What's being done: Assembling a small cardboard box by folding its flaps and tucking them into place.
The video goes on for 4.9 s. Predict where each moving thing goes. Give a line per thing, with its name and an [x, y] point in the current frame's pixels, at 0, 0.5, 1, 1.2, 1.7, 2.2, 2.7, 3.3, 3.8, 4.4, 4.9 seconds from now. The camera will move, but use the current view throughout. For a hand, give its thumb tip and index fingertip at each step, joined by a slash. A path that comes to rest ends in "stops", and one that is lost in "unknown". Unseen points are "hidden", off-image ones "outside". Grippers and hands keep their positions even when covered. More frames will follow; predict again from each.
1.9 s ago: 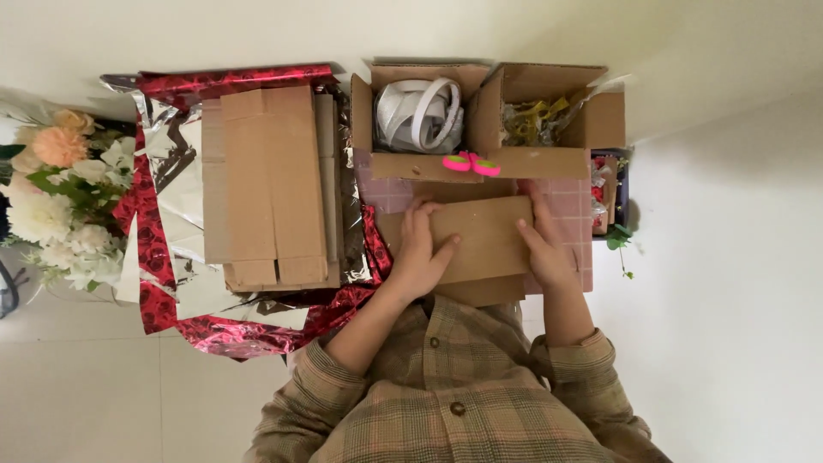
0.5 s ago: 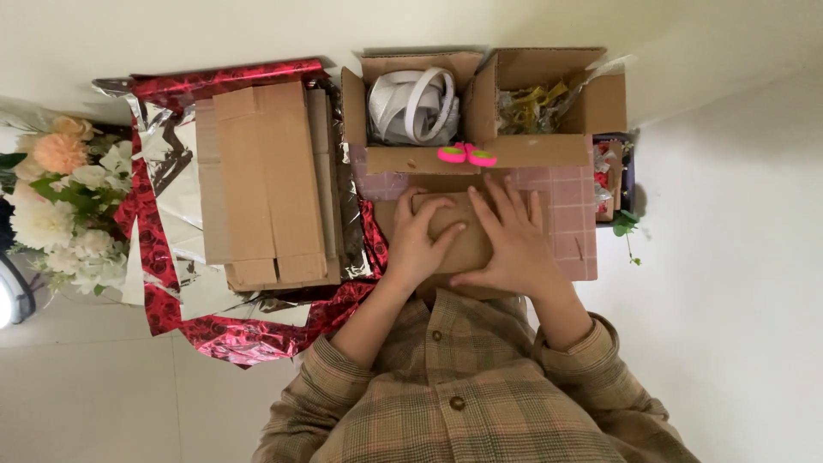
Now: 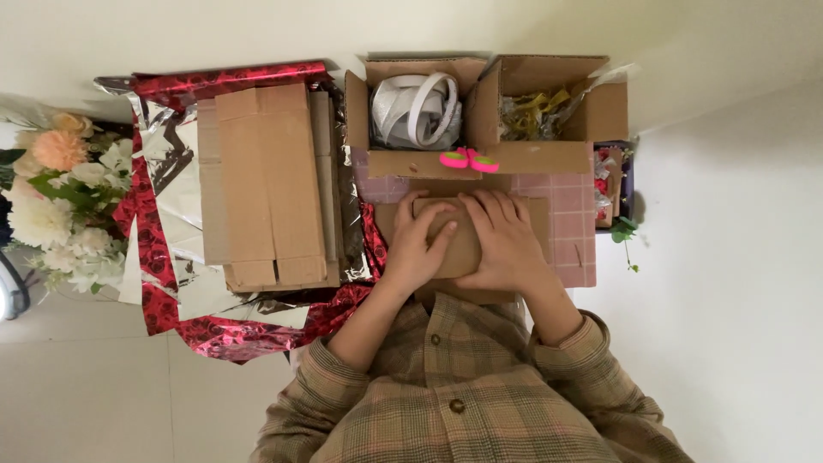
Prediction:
small brown cardboard box: [471, 239] [462, 237] [462, 238] [462, 238] [468, 241] [486, 270] [510, 275] [507, 241] [490, 243] [487, 262] [498, 255]
left hand: [453, 224]/[453, 208] [439, 238]/[419, 195] [451, 271]/[426, 223] [448, 273]/[424, 230] [442, 268]/[414, 219] [439, 284]/[419, 228] [530, 434]/[566, 333] [501, 304]/[545, 273] [491, 303]/[532, 277] [503, 342]/[538, 302] [478, 329]/[511, 293]
right hand: [458, 283]/[460, 198] [460, 283]/[460, 195] [463, 283]/[461, 198] [461, 284]/[461, 197] [465, 287]/[466, 199] [499, 341]/[541, 244] [537, 337]/[542, 224] [592, 304]/[544, 241] [571, 254]/[520, 237] [575, 255]/[531, 249] [555, 254]/[538, 248]

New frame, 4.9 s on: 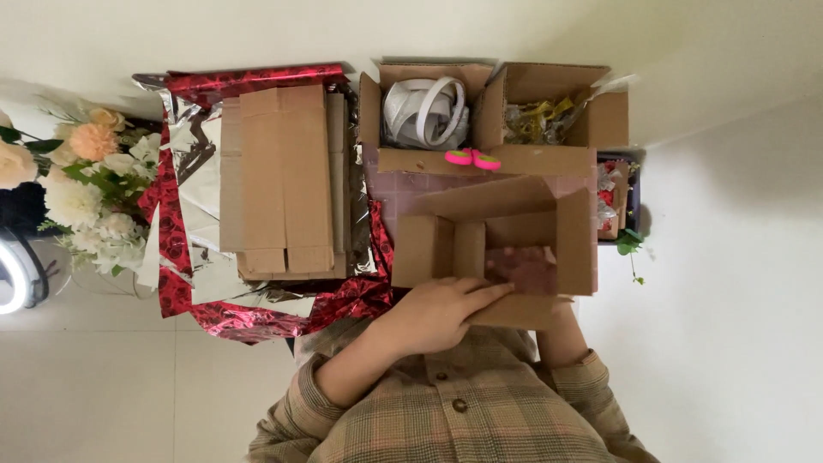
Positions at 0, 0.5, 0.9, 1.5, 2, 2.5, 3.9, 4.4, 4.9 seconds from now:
small brown cardboard box: [499, 253] [499, 264] [493, 264] [492, 260] [497, 253] [498, 276] [504, 284] [490, 284] [498, 261]
left hand: [474, 318]/[508, 285] [478, 325]/[514, 298] [471, 327]/[515, 296] [467, 365]/[481, 340] [390, 256]/[398, 246] [411, 256]/[415, 241] [414, 265]/[414, 241] [418, 271]/[407, 244] [398, 243]/[396, 208]
right hand: [556, 258]/[540, 251] [528, 269]/[500, 250] [499, 296]/[478, 259] [473, 276]/[480, 249] [551, 293]/[500, 210] [562, 317]/[501, 224] [571, 258]/[573, 258] [592, 227]/[612, 228] [572, 201]/[577, 199]

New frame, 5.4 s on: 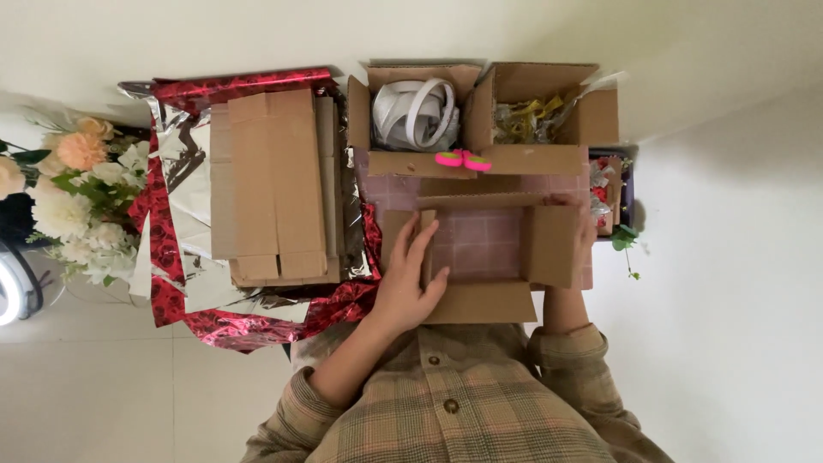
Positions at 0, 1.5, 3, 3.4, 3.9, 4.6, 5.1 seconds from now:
small brown cardboard box: [481, 251] [467, 246] [462, 244] stops
left hand: [444, 271]/[435, 221] [442, 271]/[439, 223] [485, 225]/[476, 221] [485, 223]/[478, 219] [487, 222]/[482, 217] [478, 221]/[476, 222] [475, 223]/[476, 221]
right hand: [566, 209]/[555, 186] [499, 239]/[515, 197] [517, 228]/[513, 253] [520, 218]/[514, 236] [522, 198]/[519, 224] [511, 246]/[519, 278] [501, 238]/[528, 250]

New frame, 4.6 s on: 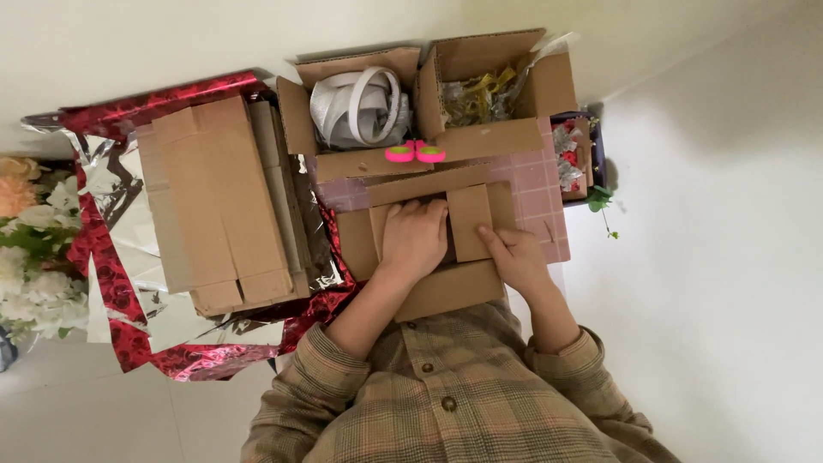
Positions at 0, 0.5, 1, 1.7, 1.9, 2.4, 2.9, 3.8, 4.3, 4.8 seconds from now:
left hand: [443, 212]/[443, 212] [441, 214]/[442, 211] [433, 229]/[414, 202] [403, 247]/[389, 227] [396, 237]/[381, 221] [389, 234]/[383, 217] [393, 235]/[391, 217] [389, 236]/[386, 217] [391, 235]/[390, 216] [397, 235]/[396, 214]
right hand: [482, 232]/[495, 262] [470, 226]/[498, 234] [451, 236]/[464, 211] [469, 235]/[459, 212] [469, 235]/[461, 215] [424, 212]/[425, 208] [409, 204]/[411, 204] [408, 225]/[413, 238] [422, 269]/[426, 271] [481, 228]/[492, 200]

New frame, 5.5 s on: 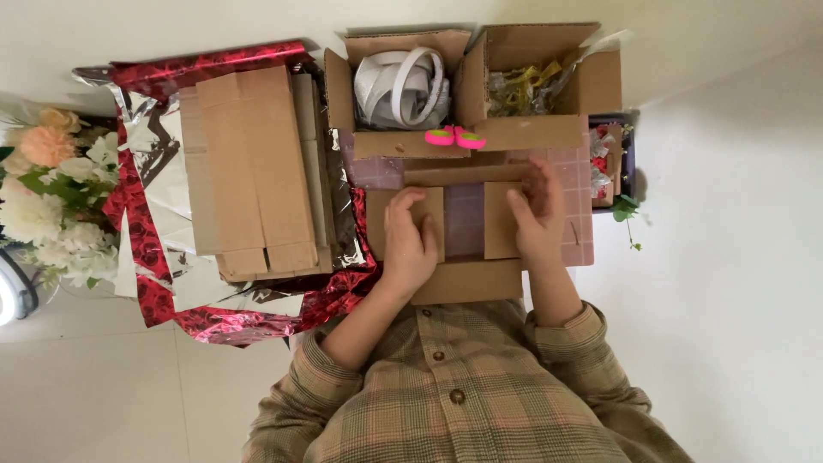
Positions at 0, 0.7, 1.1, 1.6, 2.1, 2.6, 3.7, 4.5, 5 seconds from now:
left hand: [424, 219]/[423, 195] [423, 219]/[413, 206] [424, 219]/[421, 186] [429, 221]/[411, 178] [439, 220]/[404, 178] [433, 216]/[405, 175] [433, 212]/[409, 174] [447, 217]/[417, 177] [446, 222]/[415, 178]
right hand: [511, 191]/[539, 159] [499, 216]/[513, 209] [500, 221]/[510, 204] [503, 218]/[520, 170] [506, 210]/[519, 173] [507, 208]/[519, 167] [497, 245]/[498, 220] [488, 227]/[496, 206] [487, 225]/[494, 215]

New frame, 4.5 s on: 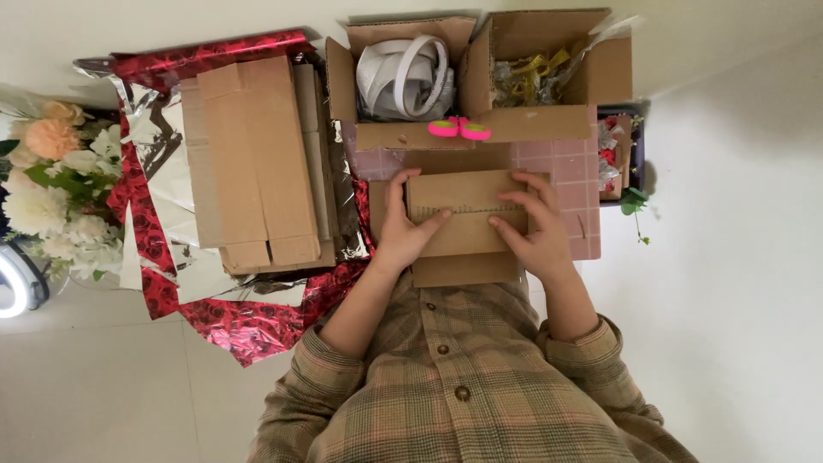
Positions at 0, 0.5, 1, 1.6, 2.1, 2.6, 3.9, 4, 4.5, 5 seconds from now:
left hand: [450, 209]/[420, 169] [449, 214]/[418, 170] [434, 200]/[418, 170] [439, 204]/[445, 164] [486, 262]/[506, 180] stops
right hand: [493, 219]/[500, 198] [491, 217]/[499, 207] [492, 220]/[501, 196] [515, 211]/[535, 173] [519, 211]/[531, 169] [529, 203]/[530, 181] [533, 207]/[534, 199] [531, 208]/[533, 198] [530, 204]/[528, 200] [549, 197]/[542, 197]

